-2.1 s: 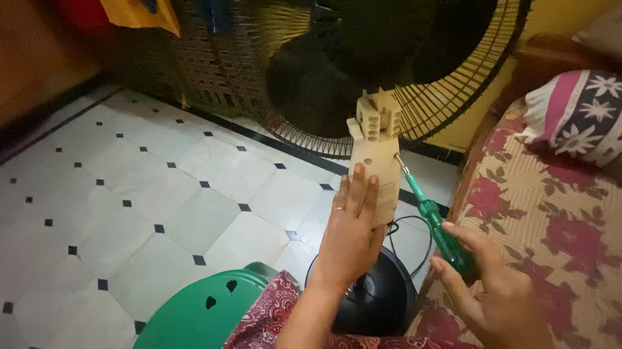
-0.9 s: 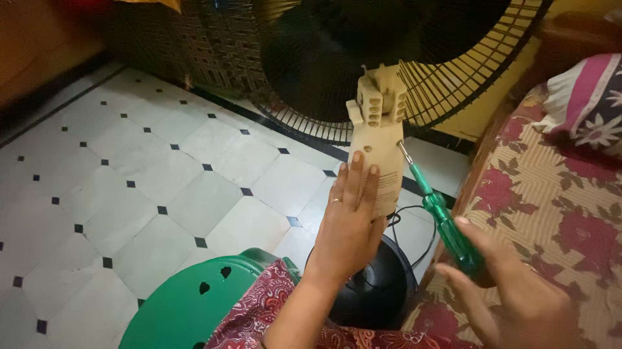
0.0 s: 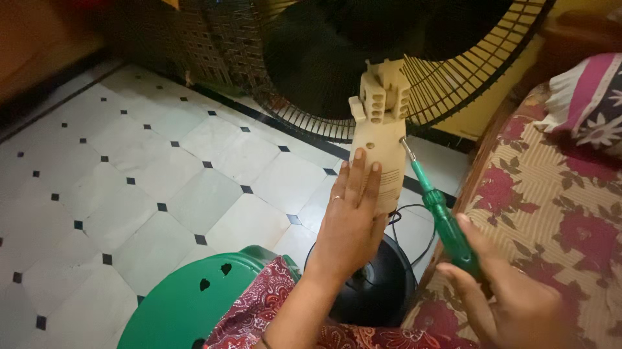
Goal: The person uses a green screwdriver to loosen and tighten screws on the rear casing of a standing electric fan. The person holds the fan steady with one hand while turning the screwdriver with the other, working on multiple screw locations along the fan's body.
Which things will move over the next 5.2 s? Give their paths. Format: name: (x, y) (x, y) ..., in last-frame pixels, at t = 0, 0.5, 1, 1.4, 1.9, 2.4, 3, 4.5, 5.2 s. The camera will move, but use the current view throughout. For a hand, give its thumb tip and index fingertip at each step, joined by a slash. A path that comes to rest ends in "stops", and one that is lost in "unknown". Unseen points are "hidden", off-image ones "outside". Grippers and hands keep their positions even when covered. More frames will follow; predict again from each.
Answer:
right hand: (445, 271)/(465, 221) (446, 277)/(464, 223) (459, 273)/(470, 238) (448, 275)/(460, 223) (452, 275)/(467, 224) (453, 274)/(466, 230) (437, 274)/(453, 215) (447, 277)/(447, 221) (453, 271)/(467, 223)

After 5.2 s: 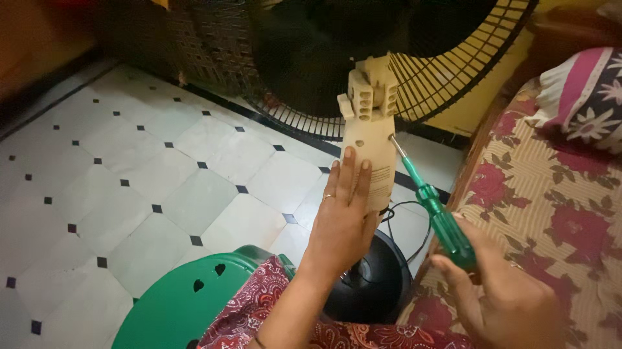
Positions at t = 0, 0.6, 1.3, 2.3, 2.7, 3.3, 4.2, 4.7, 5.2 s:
green screwdriver: (429, 198) (427, 199) (426, 206) (385, 205) (384, 197) (381, 192) (374, 207) (371, 207) (377, 195)
left hand: (376, 212)/(366, 161) (373, 214)/(365, 163) (376, 212)/(365, 163) (399, 236)/(373, 201) (392, 243)/(394, 229) (396, 231)/(401, 211) (390, 258)/(391, 247) (403, 267)/(393, 258) (406, 253)/(409, 244)
right hand: (444, 266)/(458, 220) (436, 264)/(441, 218) (454, 270)/(466, 236) (418, 285)/(407, 248) (414, 263)/(418, 233) (408, 251)/(412, 220) (393, 268)/(402, 240) (404, 282)/(410, 252) (406, 287)/(413, 239)

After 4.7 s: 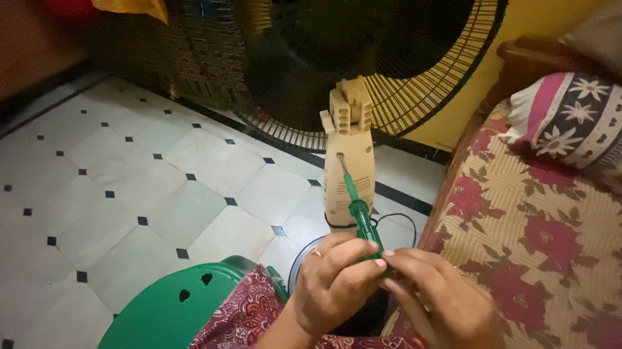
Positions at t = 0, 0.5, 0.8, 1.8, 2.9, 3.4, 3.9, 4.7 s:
green screwdriver: (360, 210) (365, 199) stops
left hand: (389, 267)/(379, 258) (391, 253)/(393, 245) (385, 253)/(390, 246) (382, 258)/(396, 252) (381, 257)/(391, 254) (384, 251)/(389, 248) (384, 254)/(397, 252) (382, 249)/(381, 248)
right hand: (389, 281)/(395, 253) (391, 286)/(398, 241) (392, 285)/(399, 238) (385, 290)/(398, 241) (382, 292)/(396, 237) (383, 291)/(395, 236) (382, 290)/(393, 234) (379, 297)/(394, 235)

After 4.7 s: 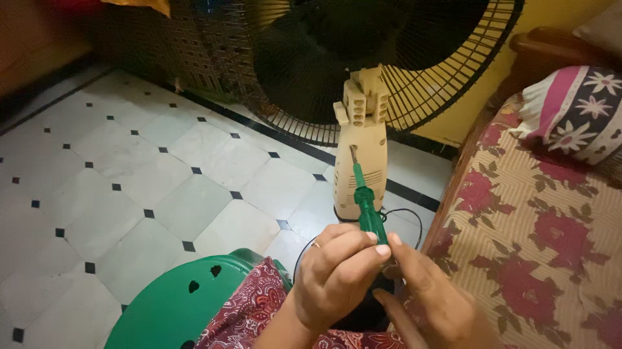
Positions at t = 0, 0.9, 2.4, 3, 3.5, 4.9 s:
left hand: (384, 248)/(383, 247) (384, 246)/(382, 250) (378, 245)/(369, 240) (382, 245)/(378, 239) (385, 250)/(395, 239) (384, 255)/(391, 252)

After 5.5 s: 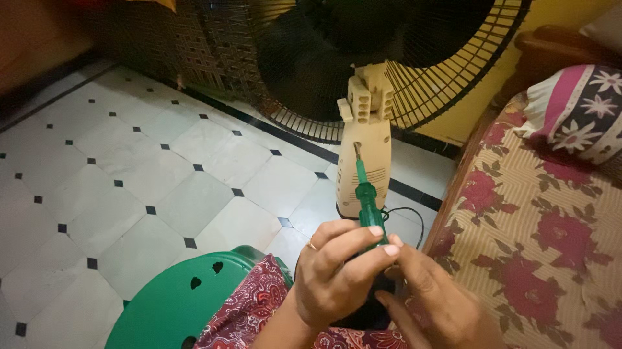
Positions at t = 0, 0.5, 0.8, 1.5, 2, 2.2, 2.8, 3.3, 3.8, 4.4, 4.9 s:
left hand: (387, 250)/(391, 246) (384, 247)/(385, 245) (390, 252)/(390, 249) (389, 255)/(396, 255) (390, 251)/(388, 248) (390, 255)/(394, 255) (390, 247)/(386, 239) (387, 247)/(400, 242) (391, 242)/(388, 240) (395, 258)/(392, 248) (401, 260)/(371, 240)

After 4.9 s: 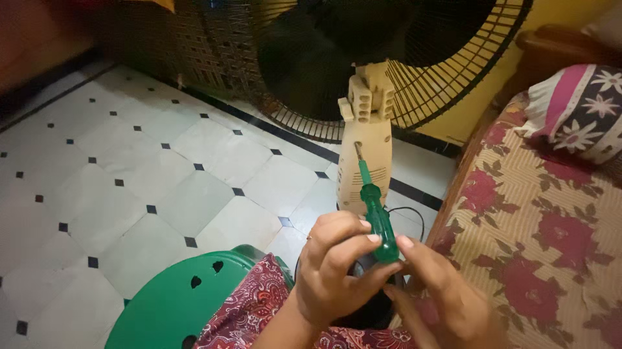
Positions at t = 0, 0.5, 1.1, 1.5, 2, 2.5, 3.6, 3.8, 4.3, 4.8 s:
green screwdriver: (371, 197) (379, 201) (411, 234) (464, 205) (448, 204) (422, 202) (424, 203) (425, 199) (413, 208) (418, 202)
left hand: (401, 259)/(372, 239) (397, 254)/(392, 246) (425, 293)/(445, 284) (389, 238)/(378, 193) (382, 220)/(366, 173) stops
right hand: (388, 292)/(402, 238) (393, 293)/(405, 244) (436, 277)/(425, 245) (473, 246)/(478, 209) (464, 248)/(464, 210) (418, 250)/(431, 207) (424, 243)/(423, 216) (437, 228)/(428, 209) (404, 276)/(410, 210) (426, 272)/(443, 215)

